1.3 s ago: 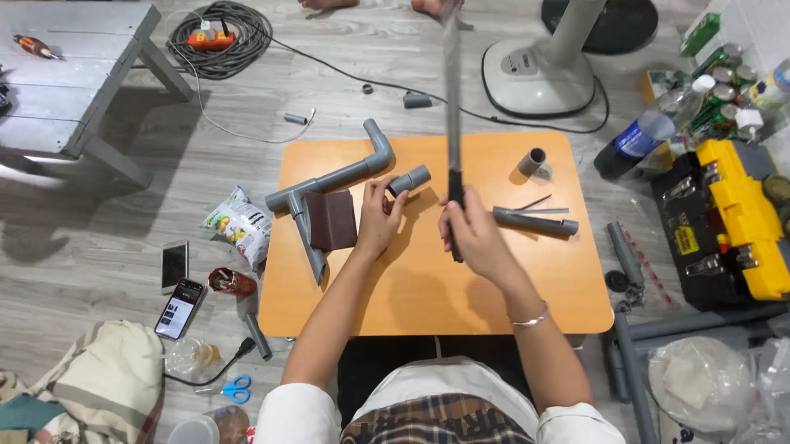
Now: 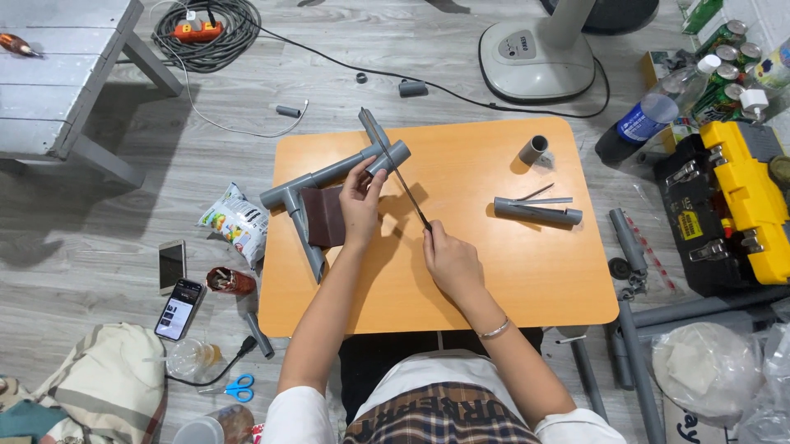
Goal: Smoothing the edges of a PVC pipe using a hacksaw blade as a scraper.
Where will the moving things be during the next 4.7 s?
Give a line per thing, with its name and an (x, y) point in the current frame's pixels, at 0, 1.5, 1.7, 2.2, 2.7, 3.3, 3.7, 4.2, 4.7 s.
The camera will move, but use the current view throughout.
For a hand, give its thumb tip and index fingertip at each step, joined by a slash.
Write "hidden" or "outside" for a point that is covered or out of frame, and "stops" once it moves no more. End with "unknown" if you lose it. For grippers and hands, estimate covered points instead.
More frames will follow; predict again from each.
hacksaw with black handle: (410, 195) (429, 184) (423, 190) (409, 196) (448, 210) (418, 234) (420, 210) (429, 247) (415, 204)
short gray PVC pipe with coupling: (388, 160) (426, 193) (416, 177) (391, 167) (444, 202) (411, 188) (418, 196) (412, 188) (409, 188)
left hand: (383, 174)/(374, 157) (425, 201)/(416, 188) (416, 185)/(408, 179) (388, 179)/(379, 170) (440, 211)/(430, 197) (407, 199)/(399, 183) (409, 206)/(404, 191) (408, 202)/(400, 185) (403, 203)/(398, 185)
right hand: (428, 235)/(431, 235) (434, 229)/(443, 241) (430, 229)/(440, 239) (423, 235)/(435, 248) (450, 251)/(460, 266) (422, 271)/(436, 291) (422, 242)/(434, 265) (427, 287)/(448, 302) (416, 239)/(431, 258)

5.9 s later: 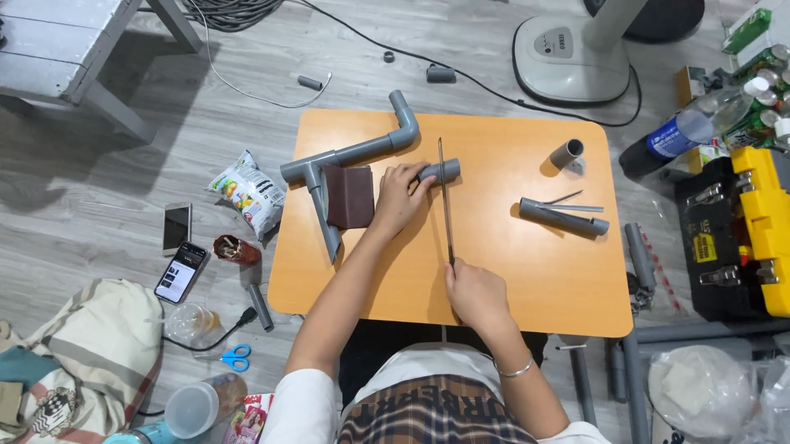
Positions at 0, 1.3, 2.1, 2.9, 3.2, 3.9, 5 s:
right hand: (447, 264)/(457, 282) (445, 249)/(457, 268) (447, 269)/(458, 290) (444, 248)/(458, 271) (442, 242)/(459, 269) (446, 252)/(462, 275) (444, 256)/(465, 280)

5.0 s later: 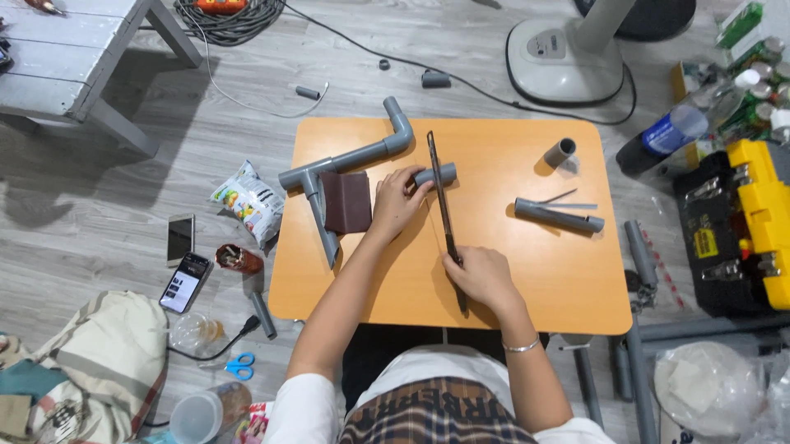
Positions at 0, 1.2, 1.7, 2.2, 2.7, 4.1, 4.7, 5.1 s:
hacksaw with black handle: (446, 222) (448, 213) (448, 212) (446, 209) (454, 207) (450, 213) stops
left hand: (433, 185)/(424, 170) (432, 184)/(428, 168) (432, 182)/(426, 167) (430, 180)/(424, 166) (439, 187)/(435, 174) (421, 194)/(429, 167) stops
right hand: (444, 255)/(465, 278) (445, 242)/(460, 267) (444, 244)/(461, 268) (447, 244)/(459, 263) (451, 236)/(460, 257) (450, 243)/(462, 266) stops

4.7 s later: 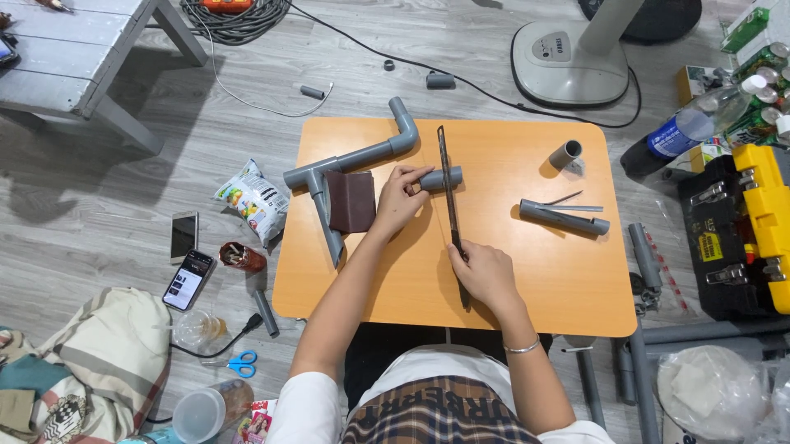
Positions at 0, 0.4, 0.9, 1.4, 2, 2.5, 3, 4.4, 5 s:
hacksaw with black handle: (453, 217) (453, 217) (454, 216) (454, 216) (454, 216) (452, 217) (454, 217) (454, 210) (462, 242)
left hand: (422, 197)/(432, 168) (424, 197)/(433, 168) (424, 197)/(433, 168) (429, 196)/(433, 167) (431, 196)/(435, 168) (435, 192)/(435, 169) (432, 194)/(436, 168) (437, 196)/(438, 171) (440, 193)/(436, 171)
right hand: (451, 247)/(464, 269) (452, 247)/(465, 270) (451, 247)/(464, 269) (452, 247)/(464, 268) (450, 248)/(464, 270) (451, 247)/(464, 272) (453, 245)/(463, 270) (449, 242)/(460, 259) (464, 275)/(474, 287)

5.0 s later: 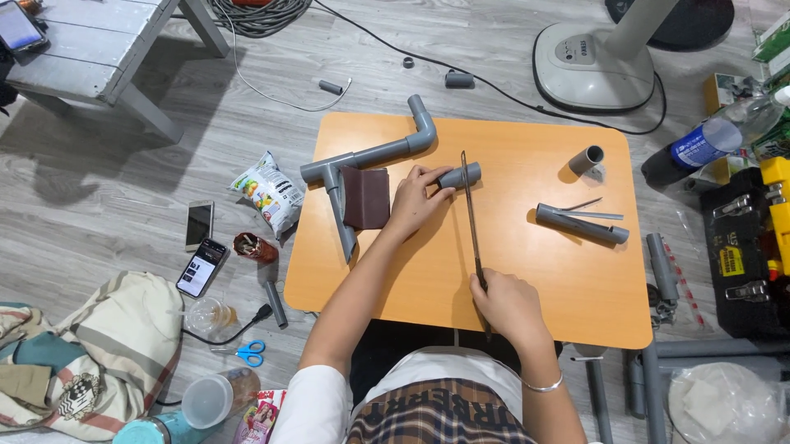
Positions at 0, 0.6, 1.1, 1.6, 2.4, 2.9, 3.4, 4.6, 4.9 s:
hacksaw with black handle: (475, 243) (467, 207) (470, 219) (471, 241) (474, 216) (468, 232) (465, 211) stops
right hand: (476, 276)/(486, 289) (466, 239)/(475, 255) (470, 251)/(477, 268) (470, 277)/(479, 298) (468, 242)/(474, 268) (471, 267)/(479, 281) (466, 239)/(473, 252) (464, 249)/(474, 261) (469, 244)/(476, 258)

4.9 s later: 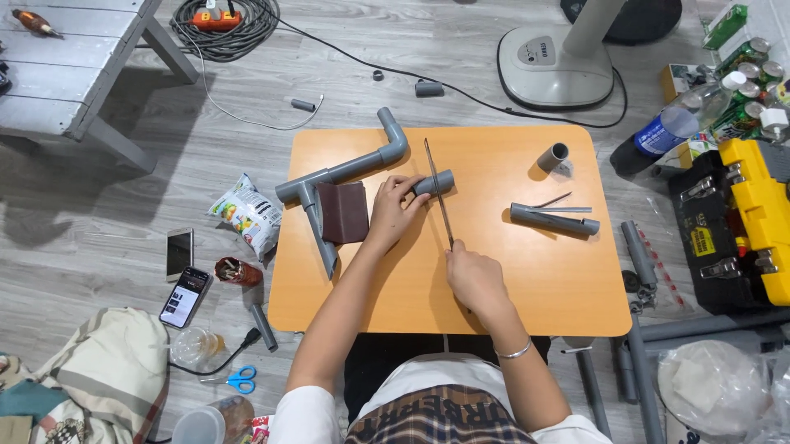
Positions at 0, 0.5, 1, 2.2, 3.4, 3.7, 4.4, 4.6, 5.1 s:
hacksaw with black handle: (446, 224) (447, 226) (446, 221) (450, 209) (450, 224) (450, 225) (453, 243) (452, 226) (448, 232)
right hand: (450, 251)/(458, 264) (448, 252)/(457, 265) (447, 247)/(457, 257) (449, 233)/(457, 245) (450, 247)/(459, 263) (451, 249)/(460, 263) (456, 274)/(464, 288) (451, 253)/(460, 267) (450, 263)/(458, 278)

